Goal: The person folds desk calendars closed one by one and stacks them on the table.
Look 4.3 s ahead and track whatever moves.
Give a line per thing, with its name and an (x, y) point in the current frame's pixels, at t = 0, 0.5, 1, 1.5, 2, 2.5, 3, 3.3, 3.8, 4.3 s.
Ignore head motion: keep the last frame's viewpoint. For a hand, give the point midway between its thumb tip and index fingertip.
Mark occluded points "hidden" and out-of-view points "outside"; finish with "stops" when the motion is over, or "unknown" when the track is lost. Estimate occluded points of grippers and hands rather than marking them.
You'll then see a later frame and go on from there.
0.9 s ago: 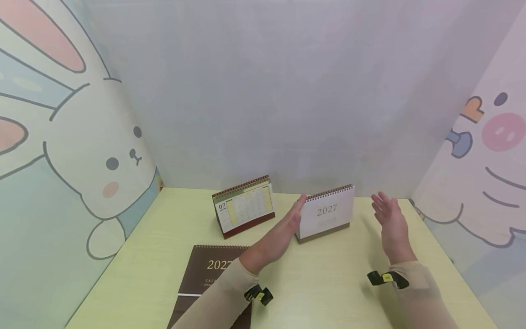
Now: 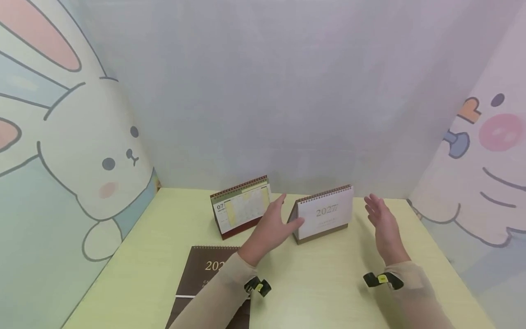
white 2027 desk calendar with tan base: (324, 215) (323, 214) (323, 214) (322, 214) (322, 203) (324, 196) (323, 194) (320, 194) (309, 198) (302, 206)
left hand: (297, 206) (306, 210) (306, 215) (305, 213) (304, 206) (305, 193) (301, 184) (297, 179) (286, 177) (277, 183)
right hand: (382, 197) (379, 198) (378, 198) (367, 202) (359, 205) (353, 209) (353, 215) (351, 219) (346, 225) (340, 234)

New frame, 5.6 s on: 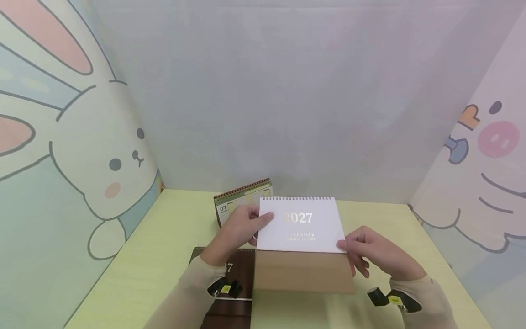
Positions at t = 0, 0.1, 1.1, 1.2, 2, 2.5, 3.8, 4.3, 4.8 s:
white 2027 desk calendar with tan base: (302, 242) (302, 245) (302, 250) (302, 250) (297, 261) (296, 265) (295, 269) stops
left hand: (272, 220) (272, 224) (274, 230) (274, 230) (272, 243) (271, 247) (270, 257) stops
right hand: (353, 259) (352, 260) (338, 250) (336, 248) (329, 259) (327, 263) (323, 267) (321, 264) (319, 261)

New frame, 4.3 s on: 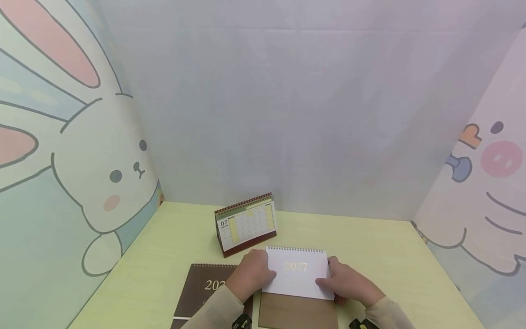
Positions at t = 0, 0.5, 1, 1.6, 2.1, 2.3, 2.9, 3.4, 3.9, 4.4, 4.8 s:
left hand: (270, 275) (270, 275) (269, 275) (269, 274) (288, 252) (295, 258) (298, 280) (298, 287) (300, 289) unknown
right hand: (324, 282) (322, 279) (323, 279) (322, 278) (317, 267) (308, 264) (298, 281) (298, 290) (298, 292) unknown

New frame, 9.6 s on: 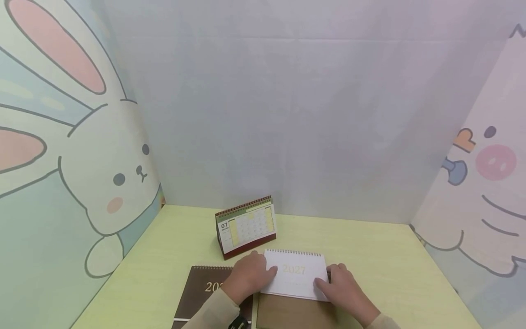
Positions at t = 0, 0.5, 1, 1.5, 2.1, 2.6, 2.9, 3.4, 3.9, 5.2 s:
white 2027 desk calendar with tan base: (294, 290) (297, 286) (298, 282) (295, 279) (289, 283) (282, 287) (279, 288) (274, 290) (266, 293) (251, 297)
left hand: (270, 275) (271, 270) (269, 265) (269, 260) (262, 265) (255, 268) (252, 269) (247, 272) (238, 274) (219, 282)
right hand: (323, 284) (326, 279) (330, 275) (328, 272) (321, 274) (315, 278) (310, 280) (304, 284) (296, 285) (277, 294)

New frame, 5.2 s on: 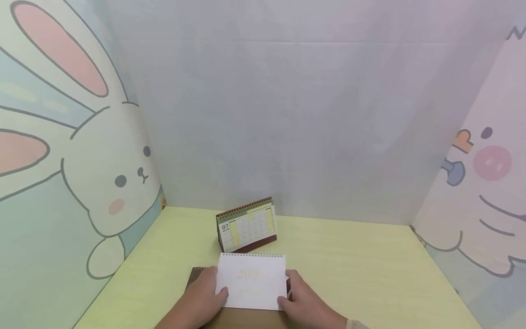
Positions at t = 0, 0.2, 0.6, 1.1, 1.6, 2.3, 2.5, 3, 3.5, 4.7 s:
white 2027 desk calendar with tan base: (251, 298) (249, 298) (245, 299) (237, 302) (231, 304) (226, 306) (225, 306) (222, 306) stops
left hand: (220, 283) (219, 282) (214, 283) (206, 290) (199, 294) (195, 296) (195, 296) (190, 296) stops
right hand: (278, 294) (275, 295) (269, 296) (263, 298) (256, 303) (251, 308) (250, 306) (246, 306) (241, 306) (244, 310)

